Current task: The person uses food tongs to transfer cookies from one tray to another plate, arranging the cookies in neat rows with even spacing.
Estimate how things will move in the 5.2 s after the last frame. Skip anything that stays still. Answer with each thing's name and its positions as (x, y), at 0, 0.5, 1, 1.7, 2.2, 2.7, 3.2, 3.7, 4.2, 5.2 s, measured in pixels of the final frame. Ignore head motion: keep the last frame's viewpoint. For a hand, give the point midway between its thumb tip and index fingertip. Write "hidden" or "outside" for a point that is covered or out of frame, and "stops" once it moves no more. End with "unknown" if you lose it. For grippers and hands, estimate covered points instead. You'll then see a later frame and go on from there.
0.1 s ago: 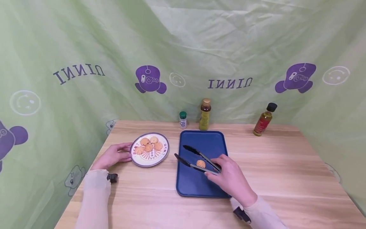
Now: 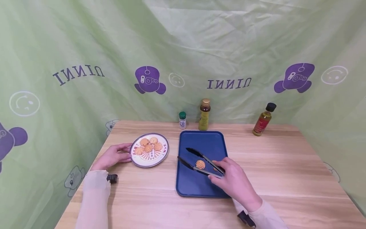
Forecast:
metal tongs with black tips: (202, 165) (216, 176) (220, 177) (220, 178) (219, 177) (208, 168) (182, 161) (164, 163) (165, 163) (189, 171)
round swirl butter cookie: (200, 165) (200, 165) (200, 165) (200, 165) (200, 165) (187, 158) (163, 153) (146, 157) stops
right hand: (212, 171) (226, 183) (232, 186) (231, 186) (230, 185) (217, 174) (191, 167) (170, 166) (171, 167) (199, 177)

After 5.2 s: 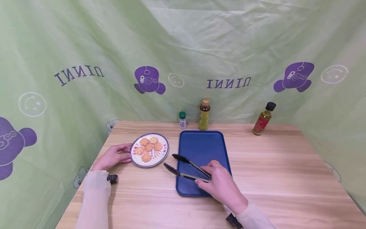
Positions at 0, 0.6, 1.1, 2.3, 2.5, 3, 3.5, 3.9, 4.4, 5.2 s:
metal tongs with black tips: (189, 170) (222, 175) (237, 181) (223, 173) (213, 170) (187, 160) (174, 159) (173, 159) (177, 158) (240, 149)
pretzel-shaped cookie: (215, 165) (215, 165) (215, 165) (201, 160) (193, 157) (168, 153) (157, 153) stops
right hand: (199, 177) (232, 184) (247, 190) (232, 181) (223, 177) (195, 167) (182, 164) (181, 163) (185, 163) (247, 156)

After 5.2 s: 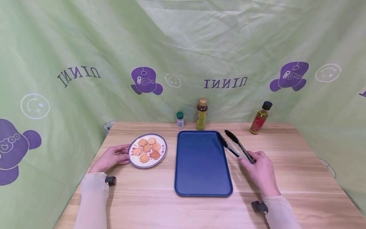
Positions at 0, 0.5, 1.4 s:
metal tongs with black tips: (237, 148) (253, 152) (255, 156)
right hand: (244, 155) (262, 160) (262, 169)

